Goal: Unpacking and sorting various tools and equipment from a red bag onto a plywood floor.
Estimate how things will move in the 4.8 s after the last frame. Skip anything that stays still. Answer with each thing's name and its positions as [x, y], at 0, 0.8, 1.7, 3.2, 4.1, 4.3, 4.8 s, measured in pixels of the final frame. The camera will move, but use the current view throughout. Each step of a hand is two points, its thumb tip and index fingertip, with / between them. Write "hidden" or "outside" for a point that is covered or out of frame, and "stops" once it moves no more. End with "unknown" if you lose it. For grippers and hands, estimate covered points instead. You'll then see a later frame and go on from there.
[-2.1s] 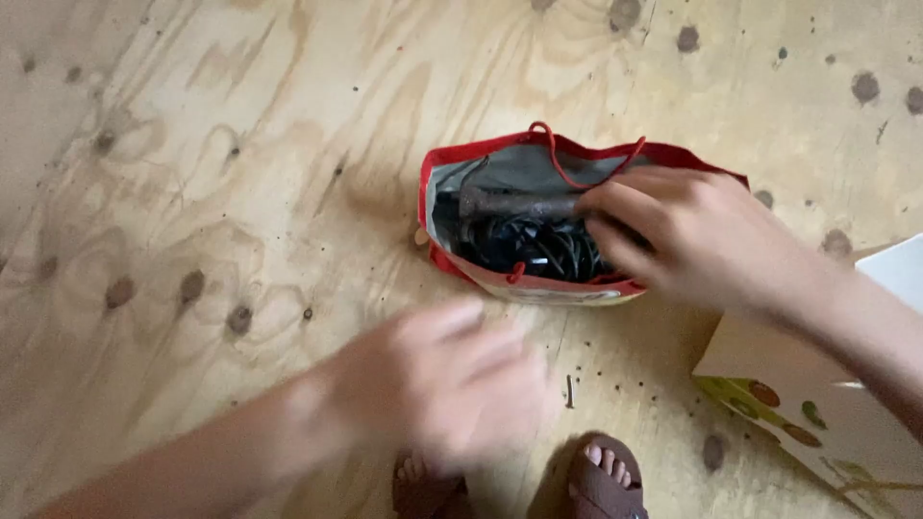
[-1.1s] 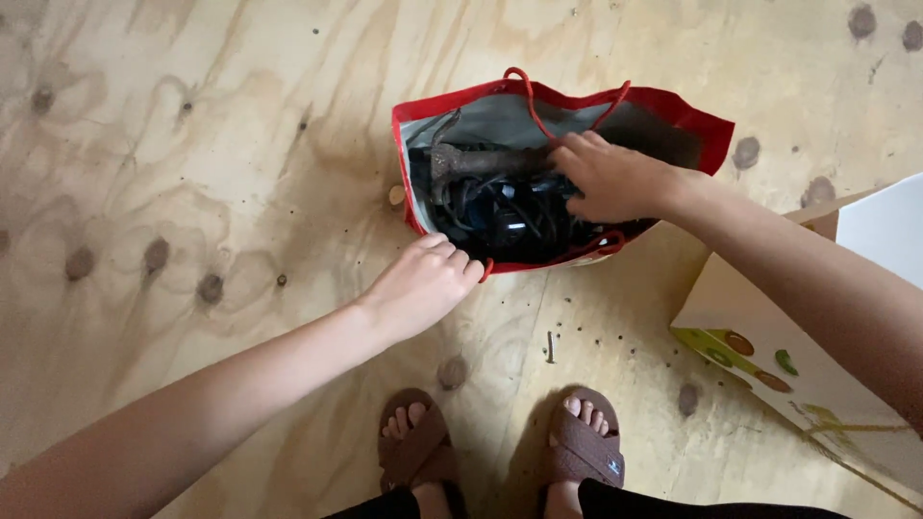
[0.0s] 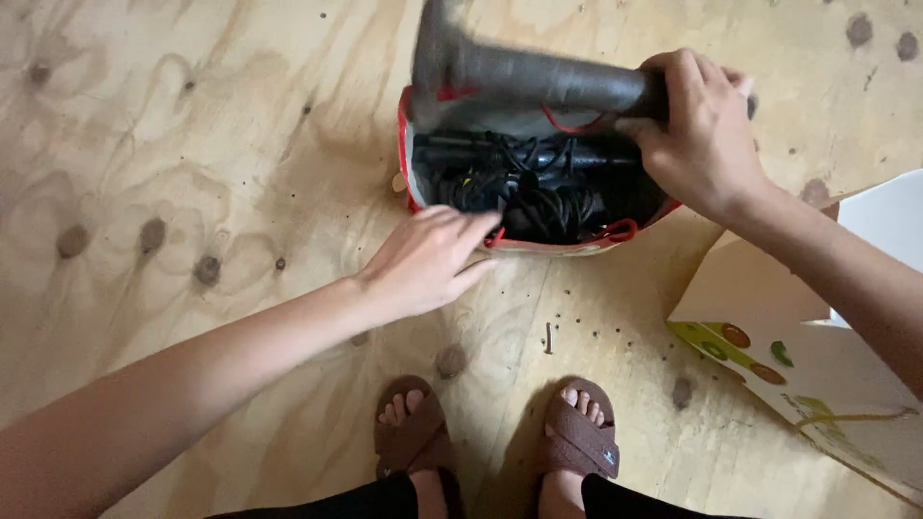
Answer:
red paper bag: [548, 173] [563, 157] stops
rusty claw hammer: [562, 84] [277, 152] [324, 263] [313, 268] [316, 281] stops
black power adapter with bundled cable: [531, 205] [531, 205] [516, 201] [523, 151] [484, 108] [442, 113] [286, 101]
left hand: [503, 266]/[499, 219] [280, 88]/[263, 103] [342, 227]/[340, 233] [320, 217]/[312, 211] [489, 102]/[480, 66] [470, 142]/[436, 78] [311, 110]/[270, 84]
right hand: [629, 127]/[651, 77] [446, 170]/[450, 181] [555, 247]/[535, 177] [547, 207]/[544, 130] [531, 40]/[502, 28] [488, 67]/[472, 23] [552, 169]/[557, 148]

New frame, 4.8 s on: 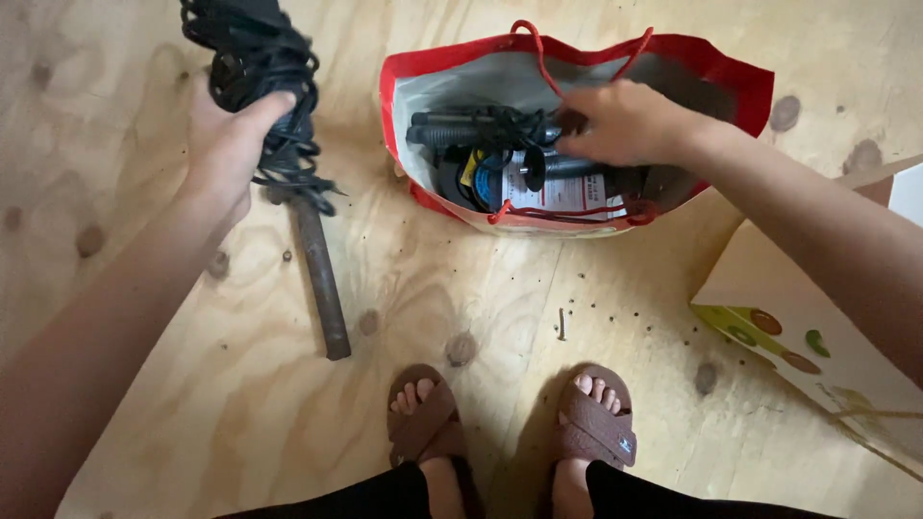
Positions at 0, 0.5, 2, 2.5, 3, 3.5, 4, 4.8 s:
red paper bag: [565, 137] [565, 137] [565, 137] [565, 137] [565, 137] [565, 137] [565, 137] [536, 126]
black power adapter with bundled cable: [263, 87] [342, 138] [352, 180] stops
black grinder side handle: [562, 167] [562, 163] [285, 88] [260, 209] [256, 217] [264, 239] [264, 250] [264, 250]
black hair iron wrapped in cord: [519, 130] [519, 130] [519, 130] [526, 127] [532, 134] [546, 108] [809, 98] [784, 51]
left hand: [289, 95]/[245, 68] [359, 176]/[318, 126] [284, 50]/[312, 65] [282, 203]/[260, 185] [269, 208]/[237, 195] [275, 244]/[260, 237] [238, 116]/[216, 140] [326, 110]/[336, 116]
right hand: [556, 144]/[563, 120] [575, 191]/[578, 160] [525, 96]/[557, 110] [582, 143]/[575, 117] [577, 165]/[583, 120] [614, 149]/[646, 140] [761, 83]/[769, 86] [756, 50]/[786, 53]

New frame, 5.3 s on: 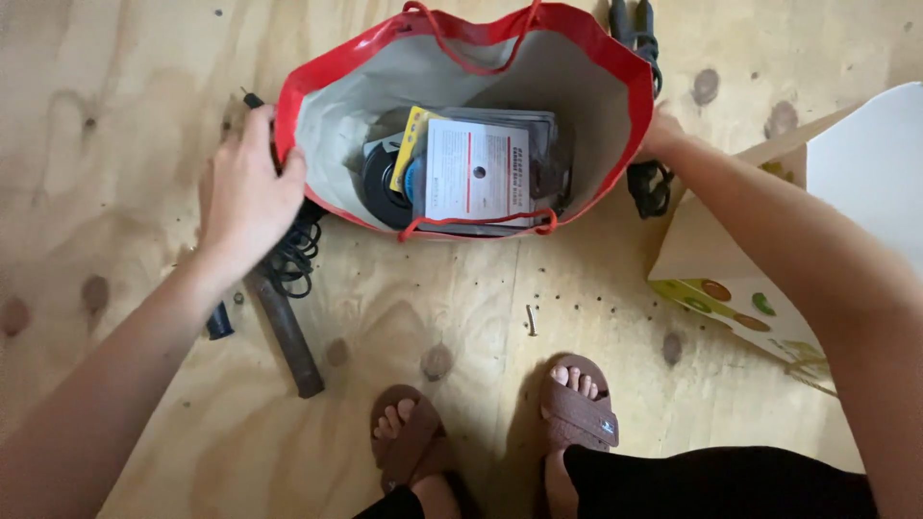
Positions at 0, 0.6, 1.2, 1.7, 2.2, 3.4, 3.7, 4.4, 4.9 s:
red paper bag: [466, 123] [466, 135] [470, 142] [467, 150] [460, 152] [463, 149] [472, 154] [461, 150] [461, 148]
black hair iron wrapped in cord: [645, 104] [572, 162] stops
clear saw blade case with white label: [479, 172] [479, 172] [476, 186] [452, 149] outside [503, 384] [499, 366] [453, 344] [453, 344]
left hand: [296, 154]/[277, 114] [485, 278]/[481, 272] [463, 321]/[467, 307] [462, 314]/[469, 302] [452, 316]/[466, 302] [413, 234]/[395, 187] [414, 245]/[402, 207] [399, 267]/[378, 246] [413, 209]/[396, 211]
right hand: [612, 109]/[632, 74] outside [453, 188]/[418, 176] [488, 128]/[476, 110] outside [511, 309]/[485, 327] [480, 326]/[459, 328] [475, 183]/[473, 167] [511, 203]/[498, 188]

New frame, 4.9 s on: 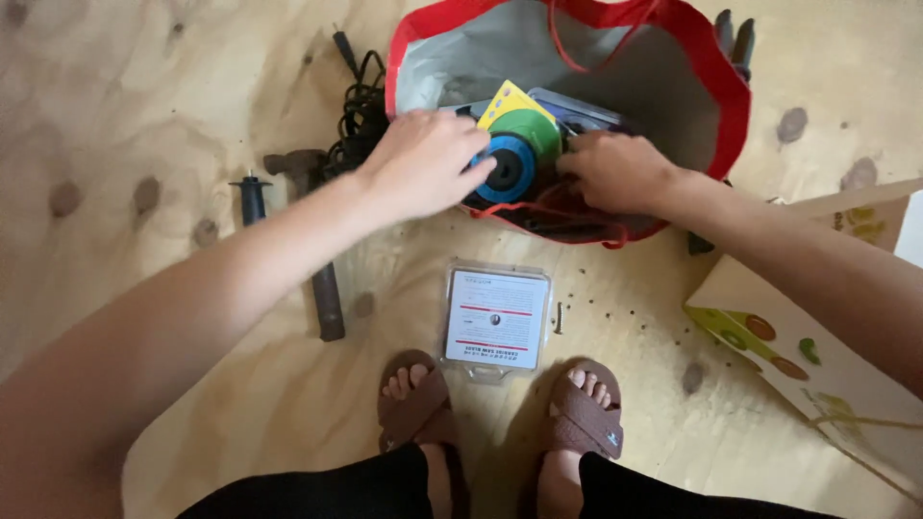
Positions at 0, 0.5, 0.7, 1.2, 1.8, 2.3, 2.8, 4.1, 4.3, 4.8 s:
red cutting disc: [565, 195] [584, 281] [563, 345] [533, 313] [509, 310] stops
blue flap disc: [502, 169] [502, 169] [502, 169] [502, 177] [502, 182] [530, 164] [533, 113] [461, 299] [461, 298] [454, 304]
silver-rimmed maroon diamond disc: hidden [564, 180] [564, 180] [564, 180] [564, 180] [564, 180] [564, 180] [579, 176] [582, 123] [550, 240]
left hand: [493, 167]/[474, 166] [502, 132]/[509, 125] [491, 142]/[505, 133] [498, 164]/[515, 156] [504, 165]/[515, 161] [523, 141]/[531, 142] [492, 80]/[502, 52] [474, 279]/[480, 271] [469, 282]/[485, 266] [472, 271]/[463, 277]
right hand: [580, 188]/[570, 171] [606, 248]/[599, 261] [564, 323]/[566, 324] [541, 300]/[531, 293] [525, 291]/[519, 285] [530, 305]/[519, 297] [599, 111]/[594, 112] [584, 142]/[577, 128] [613, 99]/[606, 89] [546, 169]/[533, 180]

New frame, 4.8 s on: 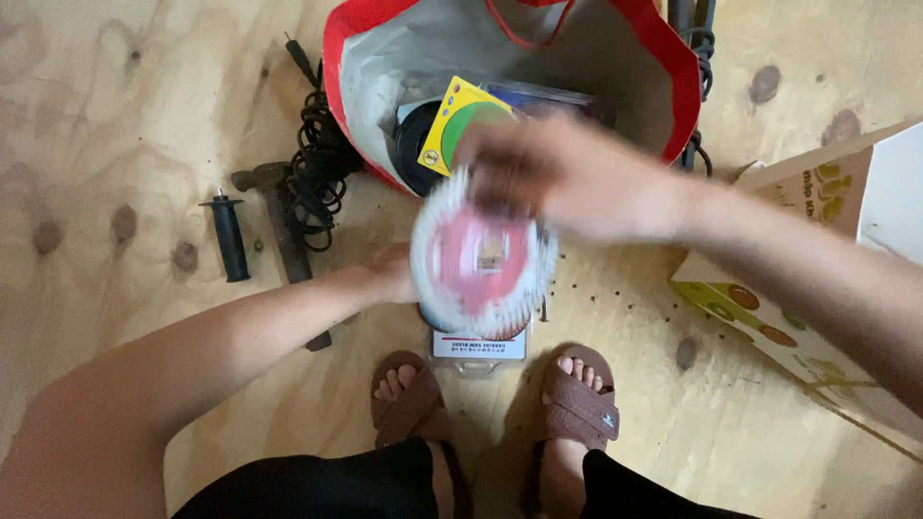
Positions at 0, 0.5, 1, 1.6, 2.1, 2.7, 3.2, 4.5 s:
silver-rimmed maroon diamond disc: [486, 254] [520, 320] [504, 305] [503, 301] [504, 300] [499, 307] stops
orange and black cutting disc: [538, 178] [538, 178] [538, 178] [536, 182] [545, 166] [459, 68] [414, 334] [410, 261]
gray toothed circular saw blade: hidden hidden hidden hidden [559, 161] [481, 47] [440, 327] [507, 289]
left hand: [448, 277]/[441, 284] [500, 259]/[490, 268] [565, 119]/[563, 127] [550, 157]/[558, 143] [528, 140]/[553, 137] [426, 39]/outside [417, 292]/[431, 271] [385, 236]/[382, 230]
right hand: [480, 181]/[470, 191] [498, 286]/[513, 298] [509, 272]/[504, 266] [524, 280]/[511, 252] [533, 291]/[529, 290] [501, 294]/[485, 297] [472, 268]/[457, 303] [536, 259]/[524, 256]

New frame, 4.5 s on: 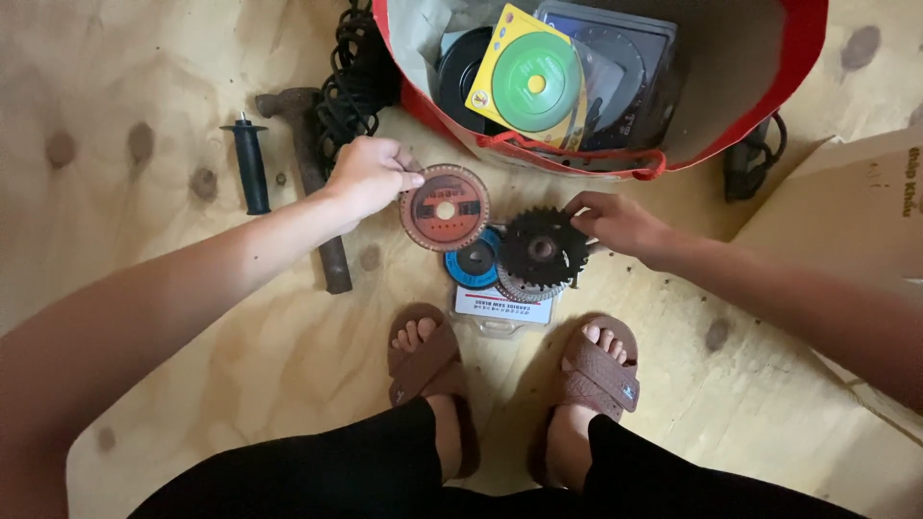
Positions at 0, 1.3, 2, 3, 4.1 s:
orange and black cutting disc: [444, 209] [468, 245] stops
green disc in yellow packaging: [534, 82] [534, 82] [531, 81] outside [556, 250]
left hand: [420, 180]/[417, 173] [466, 217]/[469, 210] [430, 213]/[438, 208] [443, 206]/[446, 203] [453, 200]/[455, 200]
right hand: [579, 220]/[564, 216] [560, 260]/[552, 256] [555, 58]/[541, 12] outside [557, 225]/[560, 203]

